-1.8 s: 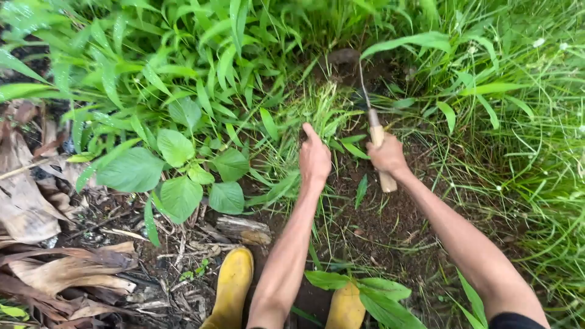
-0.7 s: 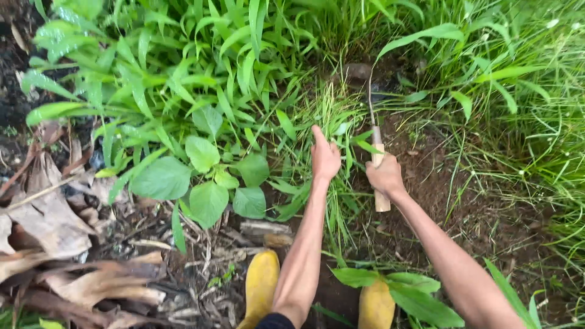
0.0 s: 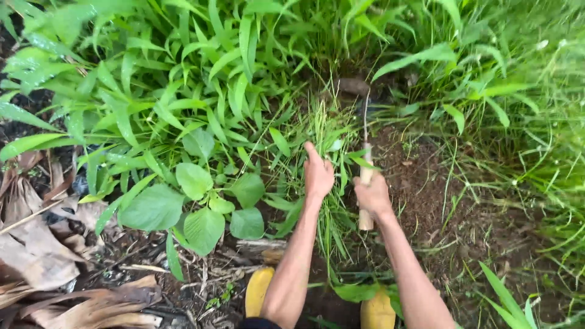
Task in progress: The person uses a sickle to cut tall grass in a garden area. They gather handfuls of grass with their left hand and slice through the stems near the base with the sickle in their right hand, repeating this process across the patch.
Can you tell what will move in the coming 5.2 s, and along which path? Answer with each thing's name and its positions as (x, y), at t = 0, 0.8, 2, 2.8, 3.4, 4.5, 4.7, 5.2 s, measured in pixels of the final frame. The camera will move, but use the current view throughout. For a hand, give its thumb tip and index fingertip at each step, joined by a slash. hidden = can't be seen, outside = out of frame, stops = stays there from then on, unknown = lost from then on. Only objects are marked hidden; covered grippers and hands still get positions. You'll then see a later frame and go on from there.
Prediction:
sickle with wooden handle: (367, 150) (376, 154) (389, 124) (379, 151) (370, 144) (358, 151) (357, 160) (367, 158)
left hand: (325, 166)/(309, 143) (325, 166)/(326, 160) (318, 156)/(327, 159) (325, 171)/(318, 152) (326, 170)/(316, 149) (323, 170)/(302, 150) (320, 169)/(300, 146) (316, 163)/(305, 146)
right hand: (353, 180)/(358, 177) (363, 188)/(370, 182) (383, 168)/(392, 151) (369, 184)/(377, 172) (357, 176)/(362, 169) (345, 182)/(352, 177) (347, 195)/(353, 188) (347, 190)/(350, 183)

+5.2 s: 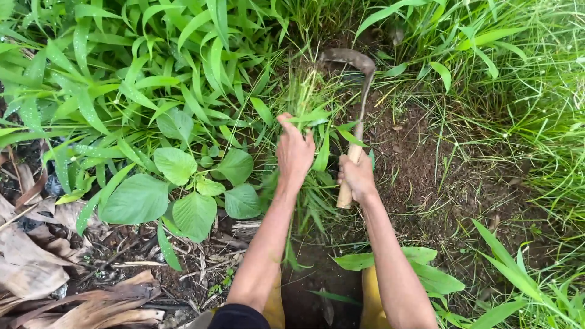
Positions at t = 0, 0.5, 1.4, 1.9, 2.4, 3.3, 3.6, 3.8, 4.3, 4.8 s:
sickle with wooden handle: (359, 125) (362, 124) (335, 120) (350, 123) (355, 120) (373, 106) (370, 100) (376, 115) (376, 102) (365, 107)
bunch of long green grass: (302, 133) (301, 131) (304, 139) (301, 141) (306, 142) (317, 139) (318, 138) (317, 137) (321, 140) (318, 142)
left hand: (307, 135)/(293, 118) (312, 131)/(283, 113) (309, 137)/(305, 144) (309, 134)/(298, 140) (310, 135)/(304, 143) (324, 137)/(316, 144) (323, 135)/(315, 141) (324, 132)/(316, 139) (327, 139)/(317, 144) (323, 138)/(312, 143)
right hand: (341, 160)/(343, 153) (343, 158)/(346, 152) (321, 151)/(328, 149) (342, 156)/(350, 146) (350, 157)/(357, 147) (380, 141)/(381, 133) (371, 136)/(378, 124) (375, 156)/(383, 144) (384, 140)/(386, 128) (371, 146)/(378, 130)

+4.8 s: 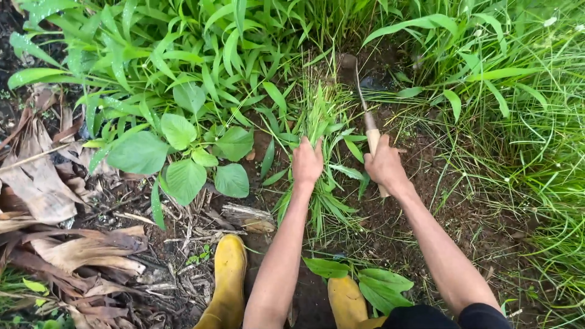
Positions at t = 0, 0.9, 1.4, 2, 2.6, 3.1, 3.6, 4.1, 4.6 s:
sickle with wooden handle: (369, 121) (373, 132) (373, 133) (370, 136) (374, 139) (373, 119) (378, 125) (385, 124) (412, 120)
left hand: (320, 140)/(311, 144) (324, 144)/(319, 147) (325, 145)/(317, 147) (329, 145)/(323, 149) stops
right hand: (366, 159)/(378, 146) (371, 171)/(382, 157) (371, 173)/(383, 154) (372, 172)/(380, 157) (362, 177)/(372, 170) (370, 159)/(378, 146) (374, 167)/(382, 154) (381, 162)/(390, 153) (398, 169)/(408, 155)

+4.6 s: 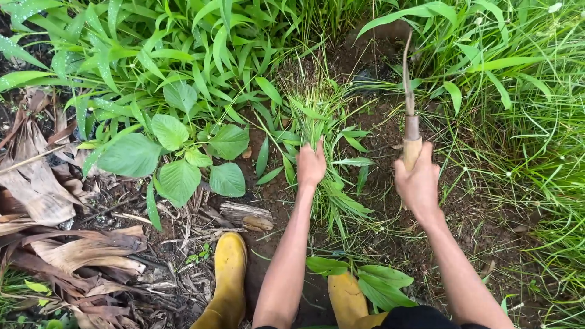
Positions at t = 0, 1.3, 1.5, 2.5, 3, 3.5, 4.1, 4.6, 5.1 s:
sickle with wooden handle: (410, 115) (396, 123) (387, 116) (392, 117) (386, 118) (437, 93) (416, 99) (388, 122) (385, 120)
right hand: (396, 165)/(407, 151) (389, 162)/(391, 148) (378, 160)/(398, 140) (386, 153)/(388, 145) (378, 164)/(397, 141) (412, 146)/(417, 129) (397, 150)/(407, 134) (382, 161)/(380, 152) (387, 159)/(399, 143)

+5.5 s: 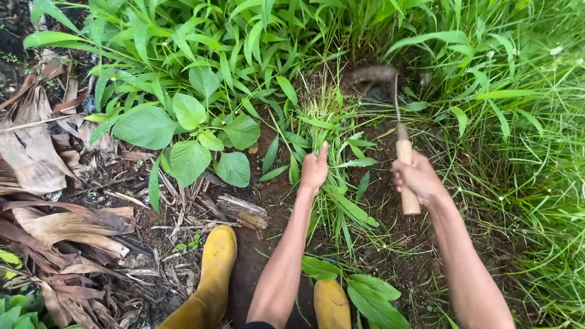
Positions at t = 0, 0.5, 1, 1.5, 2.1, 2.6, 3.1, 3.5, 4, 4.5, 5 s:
sickle with wooden handle: (402, 133) (397, 141) (409, 119) (406, 129) (403, 125) (451, 107) (425, 125) (440, 131) (406, 137) (386, 142) (399, 131)
bunch of long green grass: (323, 154) (323, 152) (322, 154) (323, 155) (324, 166) (337, 204) (344, 187) (314, 115) (310, 136) (320, 140) (316, 144)
left hand: (323, 149)/(324, 160) (327, 150)/(331, 158) (326, 152)/(323, 158) (328, 156)/(329, 163) (328, 166)/(329, 176) (337, 222)/(339, 217) (345, 201)/(338, 192) (332, 128)/(323, 122) (320, 149)/(314, 149) (333, 149)/(322, 146) (323, 148)/(327, 165)
right hand: (392, 166)/(391, 159) (385, 177)/(396, 166) (406, 165)/(413, 151) (399, 164)/(398, 158) (394, 158)/(397, 154) (432, 158)/(439, 141) (419, 173)/(421, 158) (427, 177)/(432, 163) (403, 175)/(406, 166) (380, 180)/(395, 161) (402, 172)/(411, 158)

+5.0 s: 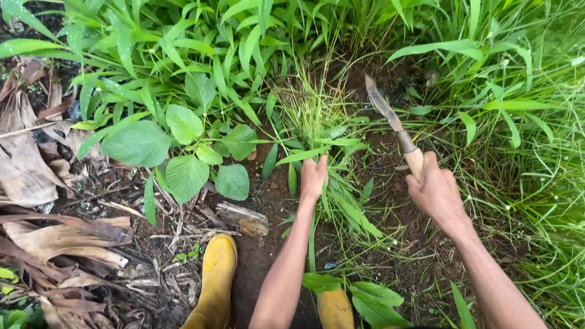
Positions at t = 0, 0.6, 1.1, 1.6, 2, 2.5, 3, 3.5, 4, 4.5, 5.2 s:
sickle with wooden handle: (405, 142) (427, 160) (397, 134) (462, 100) (421, 129) (430, 105) (407, 132) (382, 142) (394, 138) (385, 146) (422, 140)
bunch of long green grass: (317, 152) (321, 152) (320, 152) (328, 157) (323, 155) (319, 156) stops
left hand: (324, 156)/(329, 173) (327, 163)/(314, 157) (332, 159)/(320, 157) (339, 165)/(327, 163) (338, 162)/(324, 161) (331, 161)/(324, 162) (324, 158)/(320, 161) (324, 159)/(321, 162) (323, 158)/(325, 173) stops
right hand: (408, 185)/(416, 170) (445, 197)/(455, 189) (389, 172)/(403, 157) (441, 149)/(452, 135) (414, 163)/(413, 154) (413, 155)/(428, 140) (386, 168)/(401, 159) (376, 175)/(389, 167) (373, 179)/(389, 165) (372, 179)/(378, 171) (398, 181)/(408, 168)

